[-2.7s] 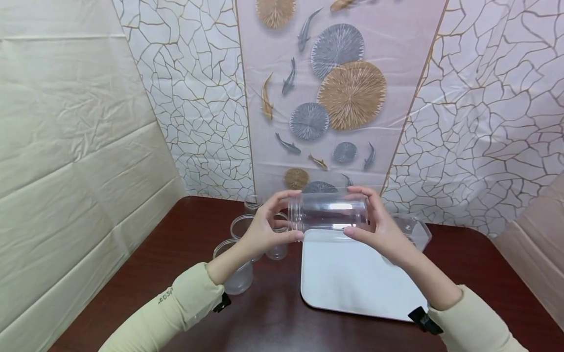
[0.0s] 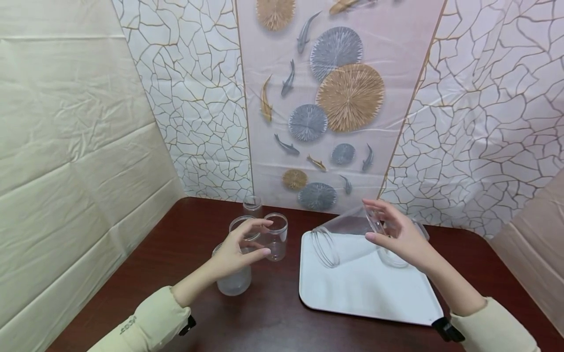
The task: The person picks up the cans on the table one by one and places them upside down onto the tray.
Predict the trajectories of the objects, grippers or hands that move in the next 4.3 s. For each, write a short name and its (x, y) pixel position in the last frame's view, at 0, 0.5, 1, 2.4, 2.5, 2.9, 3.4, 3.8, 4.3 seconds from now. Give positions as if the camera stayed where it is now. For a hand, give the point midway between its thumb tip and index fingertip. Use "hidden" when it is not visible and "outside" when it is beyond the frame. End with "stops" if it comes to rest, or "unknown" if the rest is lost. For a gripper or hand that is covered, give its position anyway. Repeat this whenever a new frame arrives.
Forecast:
large wide clear plastic jar: (346, 235) (357, 239) (368, 241) (400, 250) (403, 251) (414, 261) (416, 267) (417, 273) (417, 274)
left hand: (276, 236) (265, 237) (255, 236) (248, 240) (248, 241) (248, 240) (247, 241) (245, 238) (247, 247)
right hand: (370, 215) (374, 219) (382, 221) (406, 233) (408, 235) (414, 244) (417, 249) (414, 255) (411, 260)

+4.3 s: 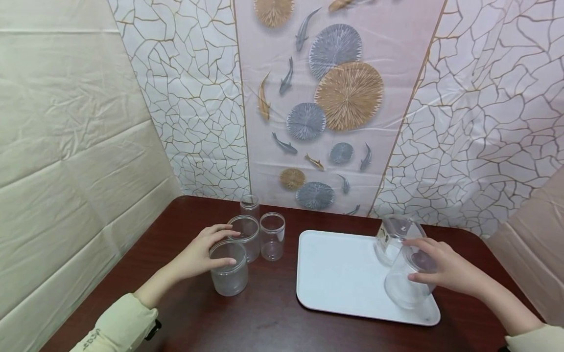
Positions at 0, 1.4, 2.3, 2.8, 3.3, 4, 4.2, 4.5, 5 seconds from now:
left hand: (244, 247) (244, 253) (244, 253) (247, 249) (252, 249) (267, 243) (272, 241) (280, 237) (292, 229)
right hand: (409, 260) (409, 265) (407, 262) (407, 260) (399, 255) (377, 263) (371, 265) (362, 268) (346, 274)

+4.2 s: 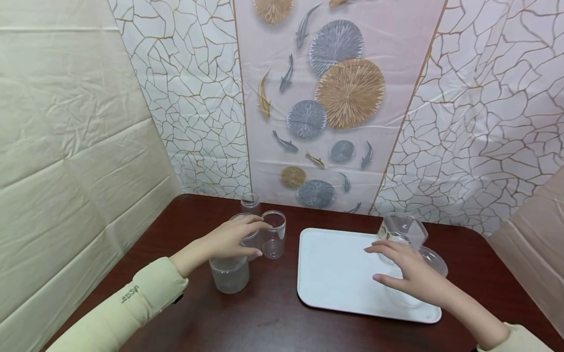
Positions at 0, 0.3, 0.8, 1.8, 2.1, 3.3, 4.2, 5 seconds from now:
slim clear plastic jar: (273, 235) (273, 235) (273, 235) (273, 235) (273, 236) (275, 236) (277, 231) (277, 217)
left hand: (273, 239) (281, 235) (293, 227) (296, 227) (289, 230) (287, 228) (284, 222) (277, 211)
right hand: (372, 263) (363, 266) (347, 272) (334, 274) (334, 274) (334, 275) (337, 271) (346, 257)

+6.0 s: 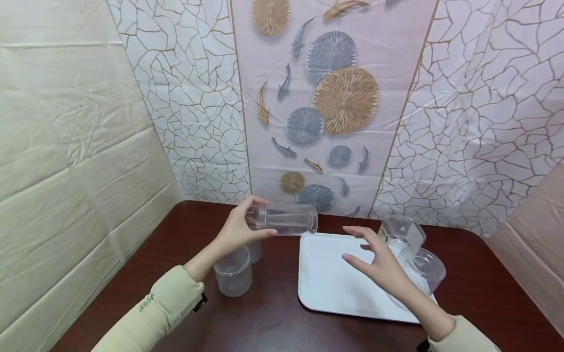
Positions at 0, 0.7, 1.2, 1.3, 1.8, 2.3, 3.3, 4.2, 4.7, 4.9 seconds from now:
slim clear plastic jar: (285, 218) (304, 232) (309, 238) (310, 239) (316, 244) (317, 246) (316, 248) (320, 244) stops
left hand: (279, 218) (291, 230) (296, 236) (297, 237) (302, 242) (303, 244) (300, 248) (292, 247) (287, 249) (282, 250)
right hand: (348, 240) (352, 230) (348, 232) (347, 233) (341, 240) (340, 242) (340, 241) (342, 235) (337, 233) (335, 232)

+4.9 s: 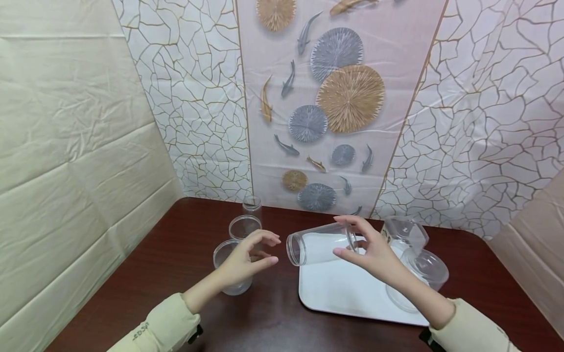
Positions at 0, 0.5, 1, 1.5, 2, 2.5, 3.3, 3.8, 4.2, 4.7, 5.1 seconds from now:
slim clear plastic jar: (321, 243) (322, 243) (325, 238) (330, 232) (339, 227) (347, 225) (350, 233) (358, 234) stops
left hand: (284, 249) (273, 249) (260, 247) (253, 247) (250, 248) (248, 249) (249, 252) stops
right hand: (339, 232) (336, 232) (334, 228) (337, 222) (342, 218) (347, 214) (349, 222) (354, 224) (354, 225) stops

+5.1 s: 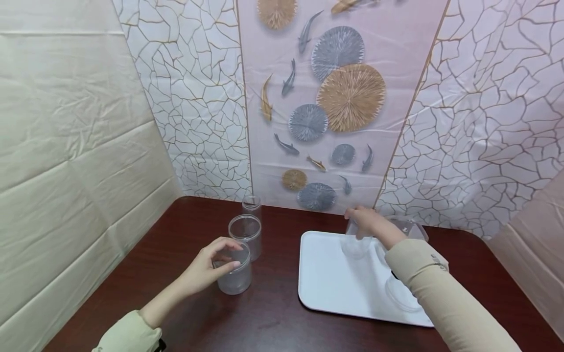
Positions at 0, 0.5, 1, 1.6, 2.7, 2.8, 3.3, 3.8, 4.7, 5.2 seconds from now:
left hand: (246, 256) (249, 255) (251, 249) (251, 239) (255, 219) (254, 217) (261, 203) (269, 192) stops
right hand: (357, 227) (354, 224) (355, 222) (358, 220) (349, 218) (347, 219) (346, 224) (342, 236) (332, 259) (330, 260)

